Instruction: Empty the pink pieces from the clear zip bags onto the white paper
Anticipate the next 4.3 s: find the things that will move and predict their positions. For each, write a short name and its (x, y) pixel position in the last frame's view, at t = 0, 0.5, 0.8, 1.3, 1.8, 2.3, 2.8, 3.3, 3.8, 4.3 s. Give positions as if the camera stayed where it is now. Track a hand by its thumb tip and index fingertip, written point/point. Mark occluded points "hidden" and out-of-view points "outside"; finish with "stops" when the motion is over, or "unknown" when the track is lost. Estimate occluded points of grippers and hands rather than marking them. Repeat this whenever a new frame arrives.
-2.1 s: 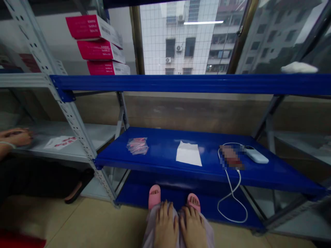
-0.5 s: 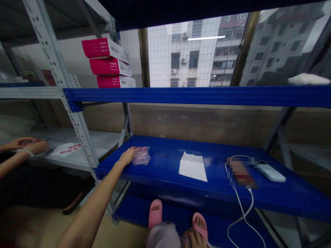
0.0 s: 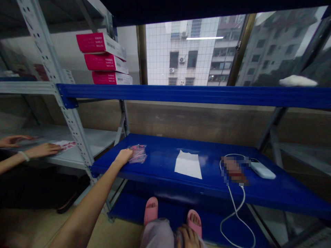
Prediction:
clear zip bag: (137, 151) (142, 146) (167, 153) (176, 152) (176, 153) (176, 157) (174, 157) (182, 158) stops
left hand: (133, 153)/(132, 155) (140, 144)/(140, 144) (167, 151)/(166, 152) (176, 153)/(176, 156) (176, 154)/(177, 156) (173, 158)/(177, 160) (173, 159)/(174, 162) (180, 160)/(182, 160) (174, 155)/(178, 156) (175, 156)/(175, 155)

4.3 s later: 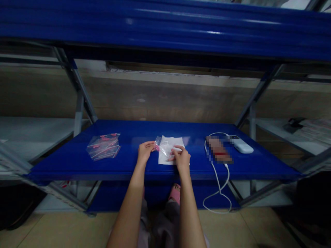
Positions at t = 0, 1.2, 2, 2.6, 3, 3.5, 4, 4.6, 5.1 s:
clear zip bag: (164, 147) (167, 145) (169, 143) (169, 142) (169, 142) (170, 142) (170, 143) (170, 142) (173, 141)
left hand: (156, 144)/(156, 142) (158, 142)/(158, 138) (161, 141)/(160, 136) (164, 140)/(164, 134) (166, 140)/(165, 134) (166, 140)/(165, 134) (165, 138)/(163, 134) (168, 139)/(166, 135) (170, 140)/(169, 135)
right hand: (173, 149)/(173, 147) (179, 155)/(180, 147) (178, 155)/(178, 147) stops

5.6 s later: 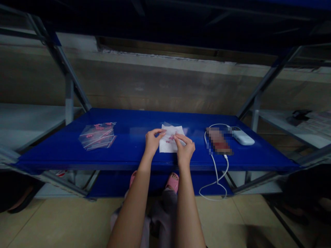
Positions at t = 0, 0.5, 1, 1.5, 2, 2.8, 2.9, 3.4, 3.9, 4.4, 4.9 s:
clear zip bag: (170, 132) (171, 131) (171, 135) (171, 131) (173, 132) (175, 133) (176, 132) (182, 129) (185, 128) (187, 129) (175, 130)
left hand: (165, 133)/(166, 131) (164, 133)/(165, 132) (166, 135)/(166, 135) (166, 133)/(166, 134) (166, 148)/(165, 145) (166, 147)/(164, 146) (167, 147)/(165, 146) (166, 148)/(164, 147) (165, 147)/(166, 147) (166, 136)/(167, 136) (170, 138)/(169, 140)
right hand: (176, 136)/(173, 136) (176, 136)/(174, 135) (177, 136)/(176, 137) (175, 137)/(174, 137) (177, 137)/(176, 137) (178, 137)/(177, 138) (180, 136)/(178, 137) (186, 135)/(184, 135) (188, 134)/(186, 135) (191, 135)/(188, 135) (181, 134)/(178, 134)

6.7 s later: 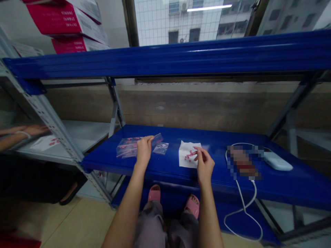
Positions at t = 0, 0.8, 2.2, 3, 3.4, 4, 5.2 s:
clear zip bag: (154, 141) (189, 147) (190, 151) stops
left hand: (152, 137)/(155, 136) (186, 152)/(188, 153) (188, 155)/(189, 158) (184, 155)/(183, 159) (187, 155)/(186, 158) (192, 158)/(190, 161) (182, 147)/(183, 145)
right hand: (198, 149)/(193, 148) (186, 151)/(187, 146) (189, 153)/(185, 159) (188, 154)/(183, 157) (189, 152)/(187, 153) (192, 154)/(189, 148) (196, 152)/(198, 148)

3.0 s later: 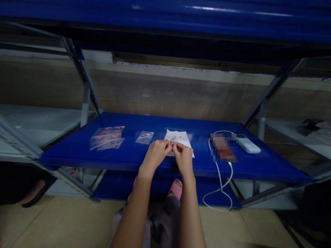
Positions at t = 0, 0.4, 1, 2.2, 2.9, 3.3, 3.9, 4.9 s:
left hand: (169, 144)/(168, 149) (172, 144)/(171, 147) (177, 147)/(175, 150) (168, 136)/(169, 134) (163, 137)/(165, 130) (162, 136)/(163, 131) (162, 138)/(162, 132) (164, 140)/(163, 134)
right hand: (173, 143)/(168, 146) (175, 142)/(172, 142) (178, 143)/(175, 137) (182, 140)/(184, 136) (181, 145)/(185, 137) (183, 145)/(181, 140) (192, 145)/(189, 140) (216, 154)/(216, 153)

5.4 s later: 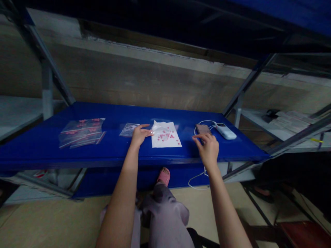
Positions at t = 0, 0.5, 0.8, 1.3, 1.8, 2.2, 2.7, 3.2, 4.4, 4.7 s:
right hand: (195, 136)/(193, 138) (181, 141)/(179, 143) (178, 139)/(177, 141) (177, 137)/(178, 139) (171, 137)/(172, 138) (174, 135)/(173, 136) (184, 143)/(183, 138) (193, 143)/(193, 141) (221, 155)/(219, 150) (221, 161)/(218, 156)

